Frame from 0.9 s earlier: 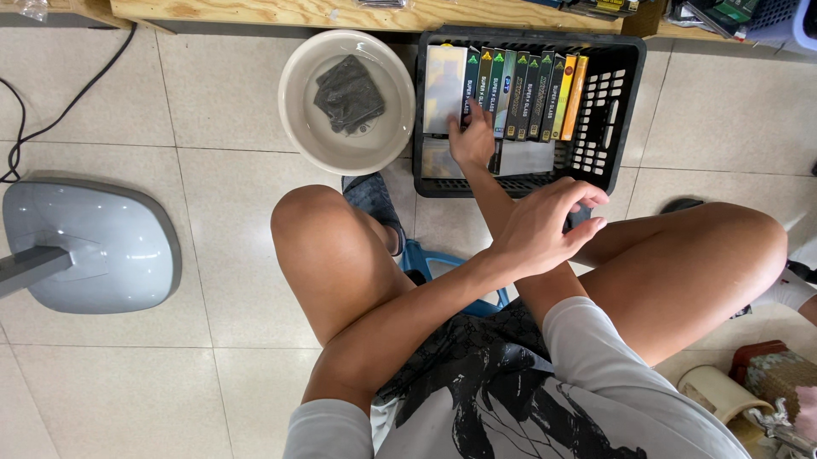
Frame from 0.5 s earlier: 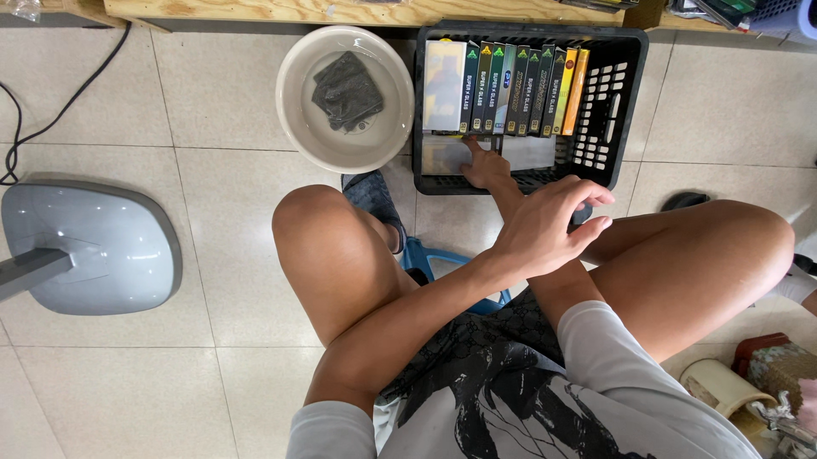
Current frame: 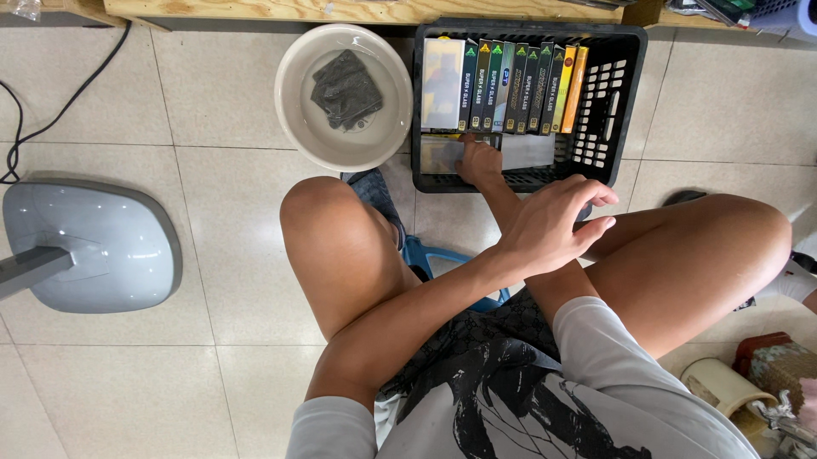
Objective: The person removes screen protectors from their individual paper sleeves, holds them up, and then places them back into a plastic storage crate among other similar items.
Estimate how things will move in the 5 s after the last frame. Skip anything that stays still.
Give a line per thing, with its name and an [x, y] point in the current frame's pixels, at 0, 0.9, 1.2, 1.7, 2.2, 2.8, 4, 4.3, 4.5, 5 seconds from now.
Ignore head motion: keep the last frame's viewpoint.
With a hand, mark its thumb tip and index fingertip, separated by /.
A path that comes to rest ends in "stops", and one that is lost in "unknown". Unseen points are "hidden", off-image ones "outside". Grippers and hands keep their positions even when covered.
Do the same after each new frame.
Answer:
translucent white paper sleeve: [506, 152] [510, 149] [511, 151] [490, 128] [550, 137] [592, 159] [621, 189] [619, 177] [593, 156] [591, 96]
yellow tiger-print screen protector: hidden hidden hidden [488, 125] [553, 134] [593, 157] [749, 169] [777, 141] outside [631, 154]
left hand: [609, 220]/[612, 203] [608, 224]/[611, 205] [606, 229]/[611, 211] [613, 209]/[622, 186] [608, 161]/[550, 94] [564, 190]/[596, 120] [616, 248]/[620, 171] [617, 242]/[616, 157] [611, 204]/[569, 116] [591, 129]/[597, 128]
right hand: [454, 162]/[469, 154] [460, 157]/[462, 150] [464, 159]/[466, 158] [508, 134]/[510, 132] [557, 186]/[567, 187] [635, 150]/[631, 156] outside/[781, 93] [769, 195]/[722, 102] outside [688, 150]/[591, 128]

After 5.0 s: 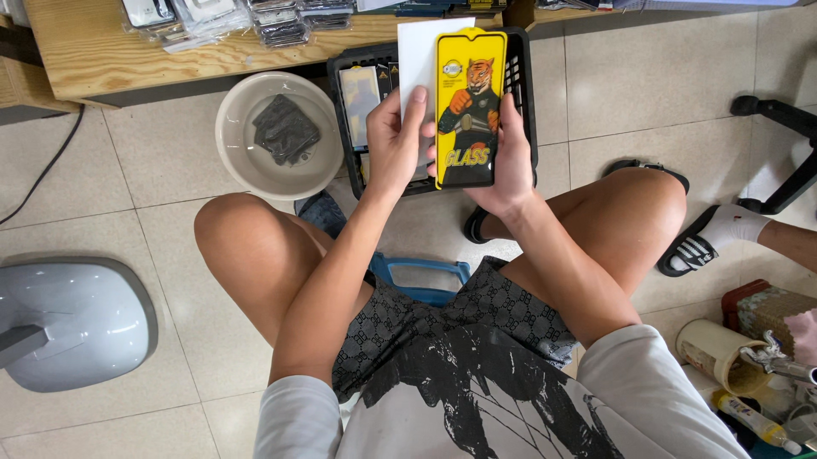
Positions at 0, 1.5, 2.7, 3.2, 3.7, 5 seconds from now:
translucent white paper sleeve: [420, 70] [376, 56] [385, 58] [380, 57] [376, 57] [433, 86]
yellow tiger-print screen protector: [468, 110] [430, 94] [442, 98] [437, 97] [432, 96] [436, 89]
left hand: [423, 94]/[439, 96] [396, 85]/[403, 112] [405, 92]/[413, 109] [402, 89]/[408, 111] [399, 84]/[414, 100] [411, 93]/[414, 115]
right hand: [507, 96]/[433, 97] [414, 169]/[420, 120] [471, 112]/[425, 106] [469, 113]/[420, 113] [470, 108]/[414, 109] [471, 113]/[473, 81]

